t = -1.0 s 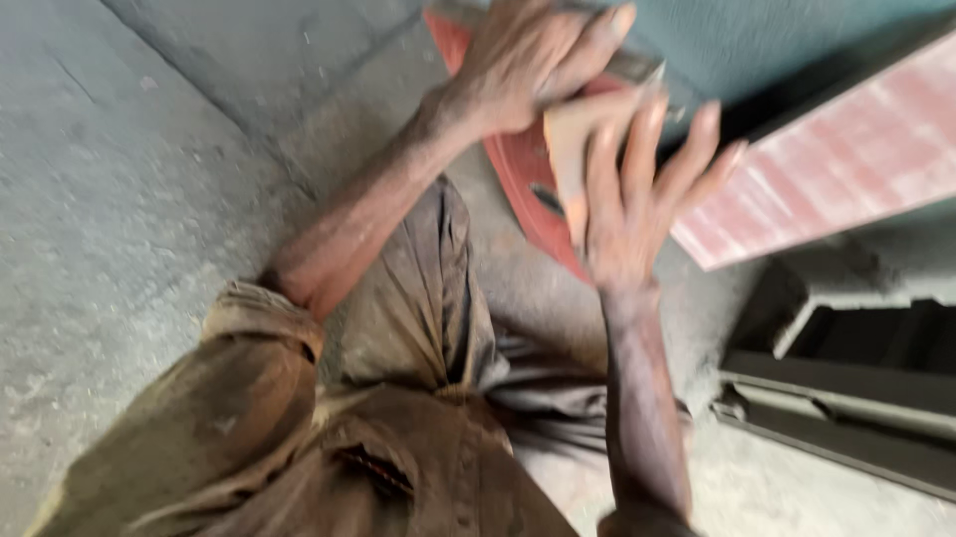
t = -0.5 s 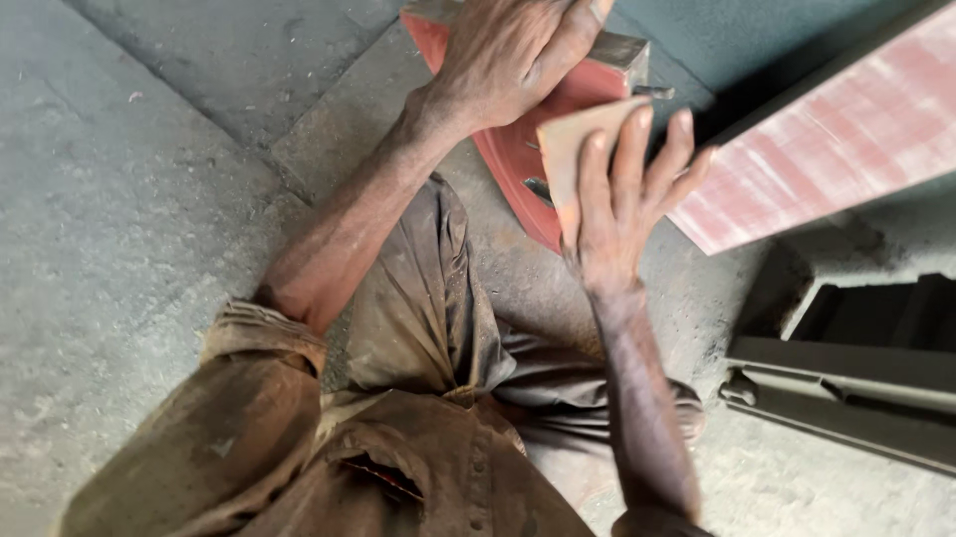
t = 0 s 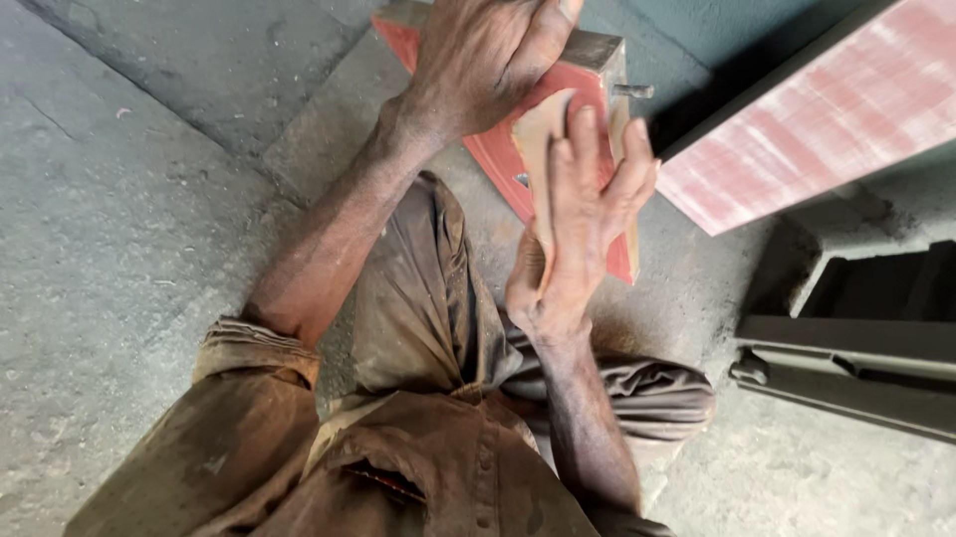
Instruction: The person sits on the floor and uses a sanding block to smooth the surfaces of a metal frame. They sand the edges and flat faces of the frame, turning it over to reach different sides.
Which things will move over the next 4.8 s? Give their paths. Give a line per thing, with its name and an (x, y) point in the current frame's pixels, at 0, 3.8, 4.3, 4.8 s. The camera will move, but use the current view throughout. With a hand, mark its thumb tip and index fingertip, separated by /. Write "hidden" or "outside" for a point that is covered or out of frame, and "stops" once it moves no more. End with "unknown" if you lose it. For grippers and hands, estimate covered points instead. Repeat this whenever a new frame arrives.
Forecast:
red and grey metal frame panel: (515, 146) hidden hidden (452, 119)
flat tan sanding block: (547, 164) (612, 262) (615, 209) (620, 258)
right hand: (550, 201)/(582, 123) (599, 252)/(634, 228) (559, 178)/(618, 138) (616, 275)/(633, 254)

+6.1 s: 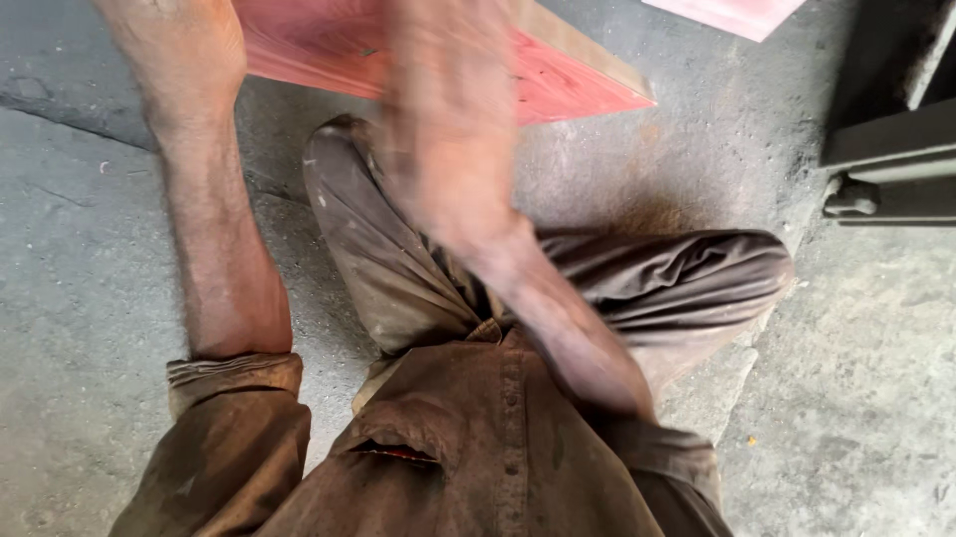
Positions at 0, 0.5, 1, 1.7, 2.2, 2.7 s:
red and grey metal frame panel: hidden hidden (630, 48) (734, 75) (512, 112) (393, 132)
flat tan sanding block: hidden (660, 90) outside outside (953, 115) (639, 189)
right hand: (442, 106)/(451, 32) (667, 95)/(660, 80) outside outside (937, 191)/outside (665, 199)/(667, 188)

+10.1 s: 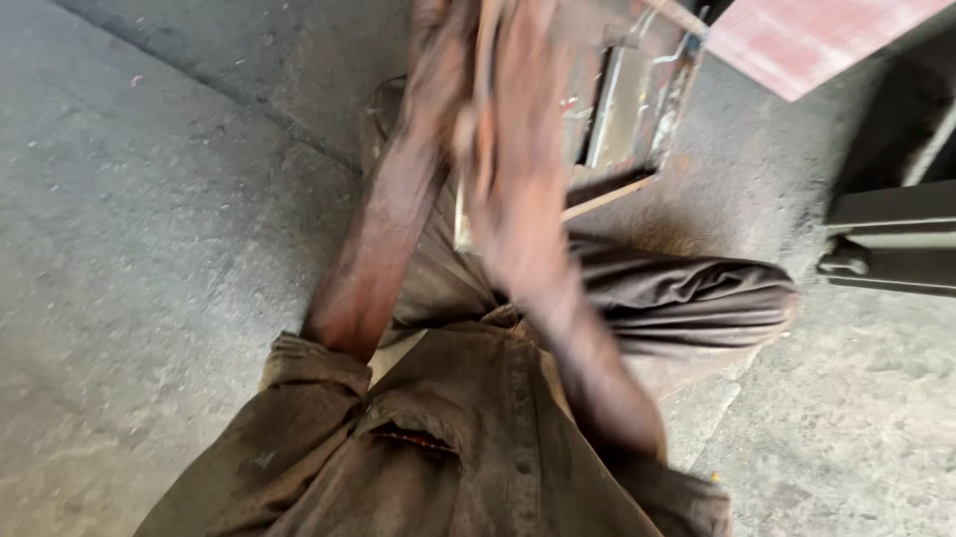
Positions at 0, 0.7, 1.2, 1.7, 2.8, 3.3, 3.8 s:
red and grey metal frame panel: (590, 97) (581, 107) (558, 128) hidden (457, 155) (454, 173) (456, 176)
flat tan sanding block: (487, 75) (477, 104) (441, 100) (678, 208) (642, 233) (659, 224) (675, 214)
left hand: (489, 12)/outside (471, 18)/(501, 3) (417, 48)/(450, 27) unknown
right hand: (477, 164)/(506, 88) (458, 160)/(484, 83) (432, 182)/(444, 117) (683, 217)/(693, 192) (663, 224)/(667, 216) unknown

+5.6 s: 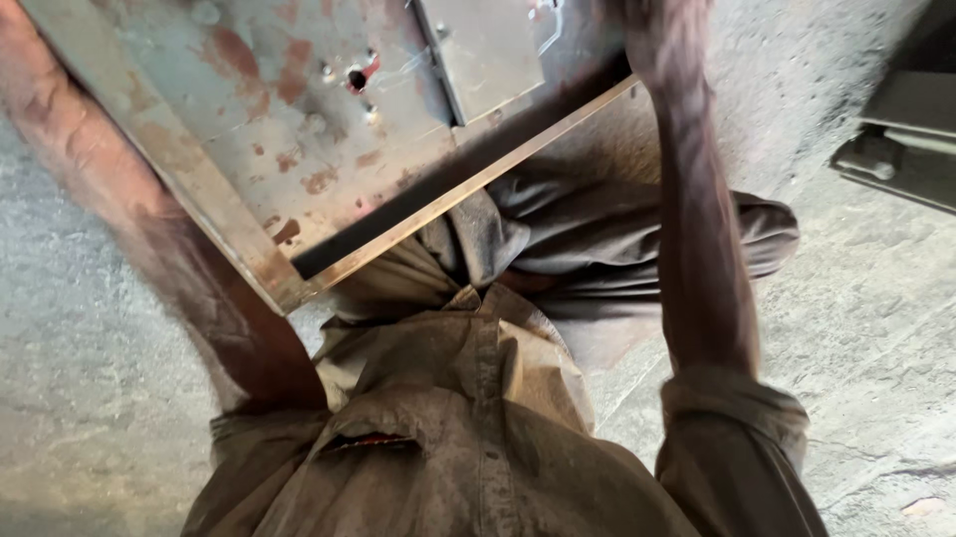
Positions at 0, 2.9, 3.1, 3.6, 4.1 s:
red and grey metal frame panel: (366, 97) (405, 86) (407, 79) (452, 30) (442, 41)
left hand: (95, 61)/outside (88, 15)/(118, 24) (144, 12)/(156, 29) outside outside

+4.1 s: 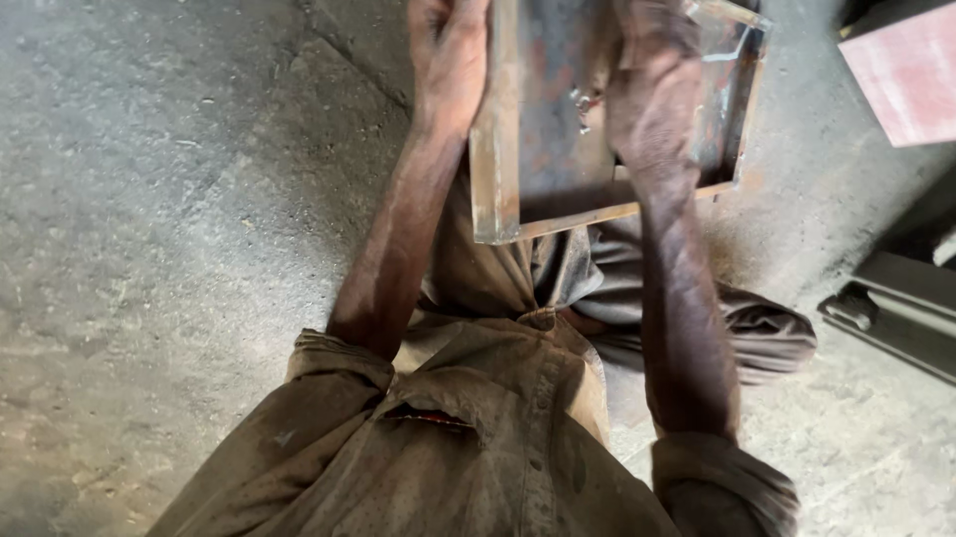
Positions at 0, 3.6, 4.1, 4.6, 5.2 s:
red and grey metal frame panel: (597, 107) (571, 117) (595, 115) (756, 245) (779, 262)
left hand: outside/(485, 19) outside outside (747, 274)/(776, 234) (726, 297)/(807, 250)
right hand: (599, 45)/outside (664, 55)/(669, 23) unknown

